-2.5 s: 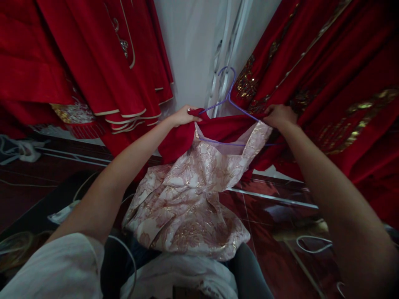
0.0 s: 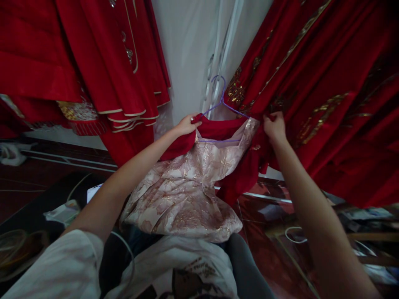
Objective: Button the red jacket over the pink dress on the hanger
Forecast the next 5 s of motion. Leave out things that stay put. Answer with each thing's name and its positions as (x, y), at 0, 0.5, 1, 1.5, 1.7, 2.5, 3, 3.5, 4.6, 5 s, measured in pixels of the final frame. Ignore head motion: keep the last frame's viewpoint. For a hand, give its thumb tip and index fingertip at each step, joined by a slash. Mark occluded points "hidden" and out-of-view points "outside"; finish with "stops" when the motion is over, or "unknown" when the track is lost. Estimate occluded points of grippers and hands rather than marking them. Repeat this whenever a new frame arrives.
pink and gold brocade dress: (188, 188) (187, 187) (185, 189) (185, 196) stops
red jacket with flower clasps: (220, 131) (212, 128) (208, 133) (206, 142) (207, 141) (207, 143) (208, 144) (209, 143) (208, 146) (207, 147)
left hand: (203, 123)/(204, 121) (184, 106)/(185, 110) (189, 124)/(186, 121) (202, 136)/(199, 130) (201, 137)/(200, 132) (206, 136)/(207, 134) (208, 139)/(208, 138) (200, 152)/(203, 141) (204, 173)/(205, 173) (180, 151)/(180, 145)
right hand: (265, 117)/(267, 117) (226, 128)/(232, 128) (210, 126)/(216, 125) (207, 135)/(212, 130) (209, 135)/(212, 130) (210, 134)/(210, 132) (210, 136)/(211, 132) (204, 155)/(215, 141) (193, 150)/(197, 147) (191, 155)/(193, 149)

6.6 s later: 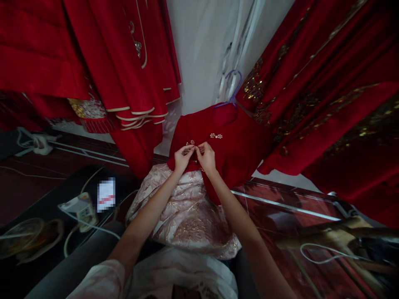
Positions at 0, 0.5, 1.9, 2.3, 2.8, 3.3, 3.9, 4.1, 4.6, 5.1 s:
left hand: (194, 149)/(194, 146) (194, 148)/(194, 145) (194, 168)/(195, 166) (193, 170)/(195, 165) (193, 167)/(194, 166) (192, 169)/(195, 167) (193, 166)/(195, 165) (193, 167)/(196, 165) (193, 168)/(197, 165) (191, 152)/(194, 147)
right hand: (198, 148)/(198, 149) (200, 145)/(199, 146) (198, 167)/(198, 166) (201, 166)/(199, 164) (199, 167)/(195, 163) (199, 167)/(195, 164) (200, 166)/(197, 162) (200, 165)/(196, 163) (201, 166)/(197, 162) (215, 159)/(211, 155)

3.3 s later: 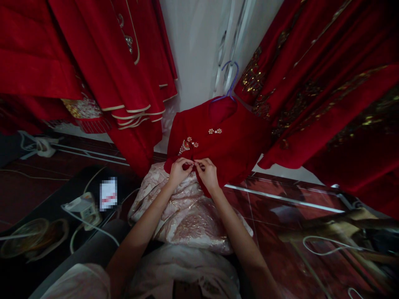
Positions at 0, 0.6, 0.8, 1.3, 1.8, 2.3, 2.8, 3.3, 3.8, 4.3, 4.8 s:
left hand: (191, 166)/(194, 164) (192, 163)/(194, 162) (192, 163)/(195, 161) (192, 164)/(196, 162) (189, 149)/(192, 143) (196, 164)/(195, 161) (196, 163)/(195, 162) (194, 144)/(193, 141) (194, 143)/(194, 141) (218, 134)/(217, 131) (219, 131)/(218, 130)
right hand: (198, 163)/(194, 160) (199, 162)/(195, 159) (198, 162)/(195, 159) (200, 162)/(196, 159) (213, 154)/(209, 151) (210, 158)/(205, 155) (209, 159)/(204, 157) (210, 160)/(205, 158) (211, 160)/(206, 157) (213, 160)/(208, 157) (223, 145)/(221, 140)

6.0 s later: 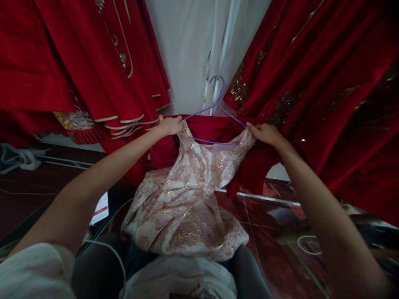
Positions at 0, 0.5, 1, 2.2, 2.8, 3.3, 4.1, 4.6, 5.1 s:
red jacket with flower clasps: (213, 130) hidden hidden hidden hidden (172, 158) (172, 158) (159, 141) (180, 140)
left hand: (183, 123)/(181, 125) (178, 120)/(176, 128) (191, 147)/(188, 151) (194, 138)/(196, 141) (167, 134)/(171, 137) (185, 116)/(188, 125) (178, 152)/(173, 153) (168, 111)/(161, 110) (206, 106)/(200, 97)
right hand: (246, 126)/(251, 135) (260, 127)/(258, 129) (247, 148)/(248, 151) (253, 122)/(253, 125) (254, 121)/(255, 124) stops

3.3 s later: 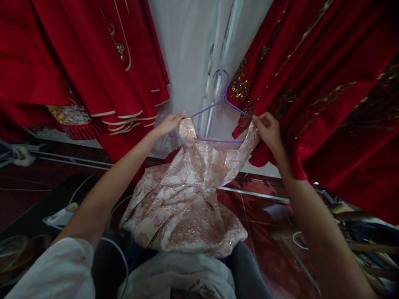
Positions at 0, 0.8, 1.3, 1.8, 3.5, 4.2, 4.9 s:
red jacket with flower clasps: (172, 155) (171, 155) (158, 138) (181, 137) (172, 135) (172, 135) (191, 131)
left hand: (186, 113)/(189, 122) (178, 150)/(172, 150) (168, 107)/(161, 106) (208, 102)/(202, 93) (198, 102)/(199, 106) (201, 101)/(204, 110) (203, 104)/(204, 111)
right hand: (255, 117)/(257, 123) (253, 115)/(257, 123) (254, 115)/(258, 123) (257, 116)/(258, 122) (208, 130)/(203, 134) (209, 132)/(202, 135) unknown

